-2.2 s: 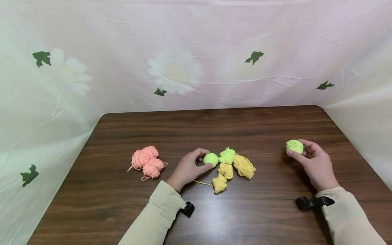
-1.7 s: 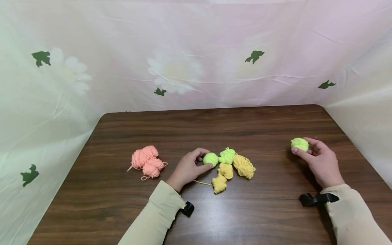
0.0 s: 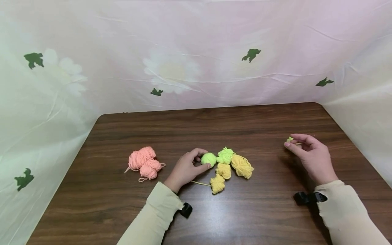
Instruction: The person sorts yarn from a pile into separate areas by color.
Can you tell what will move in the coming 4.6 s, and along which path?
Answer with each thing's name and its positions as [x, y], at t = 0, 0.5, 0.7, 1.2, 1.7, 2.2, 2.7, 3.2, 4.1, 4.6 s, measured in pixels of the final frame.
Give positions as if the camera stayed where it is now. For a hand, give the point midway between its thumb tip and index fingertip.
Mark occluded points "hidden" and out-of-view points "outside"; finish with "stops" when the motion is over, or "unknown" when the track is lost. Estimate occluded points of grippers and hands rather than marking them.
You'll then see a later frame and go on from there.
loose neon green yarn bundle: [225, 156] [225, 156] [225, 156] [225, 156] [225, 156] [225, 156] [225, 155] [225, 150] [236, 143] [246, 138]
right hand: [293, 141] [269, 147] [262, 147] [245, 150] [235, 151] [229, 153] [228, 155] [229, 151] [240, 144] [250, 140]

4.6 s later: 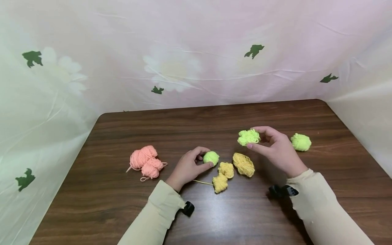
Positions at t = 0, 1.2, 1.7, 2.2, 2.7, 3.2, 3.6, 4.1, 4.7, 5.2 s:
loose neon green yarn bundle: [249, 137] [277, 126] [287, 126] [284, 130] [283, 146] [283, 145] [284, 144] [288, 136] [295, 128] [304, 126]
right hand: [253, 138] [284, 126] [295, 127] [305, 130] [297, 131] [283, 142] [284, 142] [290, 133] [299, 125] [311, 121]

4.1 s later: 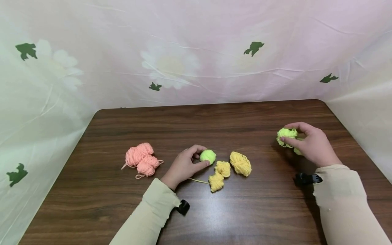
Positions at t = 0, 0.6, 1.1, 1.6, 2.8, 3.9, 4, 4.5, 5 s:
loose neon green yarn bundle: [287, 137] [294, 129] [303, 127] [306, 129] [305, 136] stops
round neon green yarn ball: [208, 157] [208, 157] [208, 157] [208, 157] [208, 157] [208, 158] [208, 157] [211, 158] [224, 158]
left hand: [211, 158] [211, 158] [211, 158] [211, 158] [211, 159] [211, 159] [211, 160] [215, 160] [227, 161]
right hand: [288, 134] [298, 126] [310, 122] [316, 125] [313, 133] [316, 135] stops

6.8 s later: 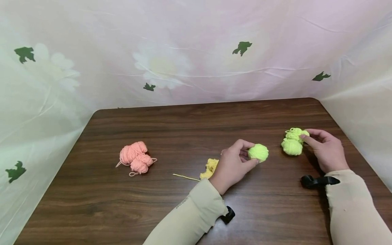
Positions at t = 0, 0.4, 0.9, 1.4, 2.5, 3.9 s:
round neon green yarn ball: [258, 153] [271, 154] [285, 156] [290, 154] [294, 160] [293, 161]
left hand: [261, 156] [274, 155] [288, 156] [294, 155] [294, 161] [254, 156]
right hand: [307, 134] [307, 134] [307, 133] [308, 133] [311, 131] [276, 131]

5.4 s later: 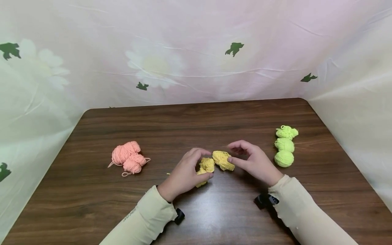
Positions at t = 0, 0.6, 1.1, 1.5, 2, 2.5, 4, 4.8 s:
large yellow yarn skein: [223, 161] [223, 161] [223, 160] [223, 160] [223, 154] [221, 147] [222, 141] [221, 141]
left hand: [215, 166] [205, 177] [202, 181] stops
right hand: [232, 154] [227, 162] [228, 163] [229, 163] [231, 158] [228, 152] stops

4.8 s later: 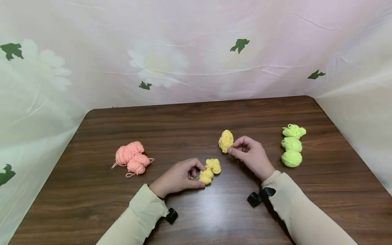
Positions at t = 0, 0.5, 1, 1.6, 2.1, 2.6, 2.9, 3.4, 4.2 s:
small yellow yarn ball: [213, 165] [213, 165] [213, 165] [214, 166] [217, 163] [222, 158] [227, 155] [230, 151] [236, 147]
right hand: [234, 150] [223, 159] [217, 166] [217, 169] [219, 167] [225, 162] [229, 158] [231, 154] [237, 148]

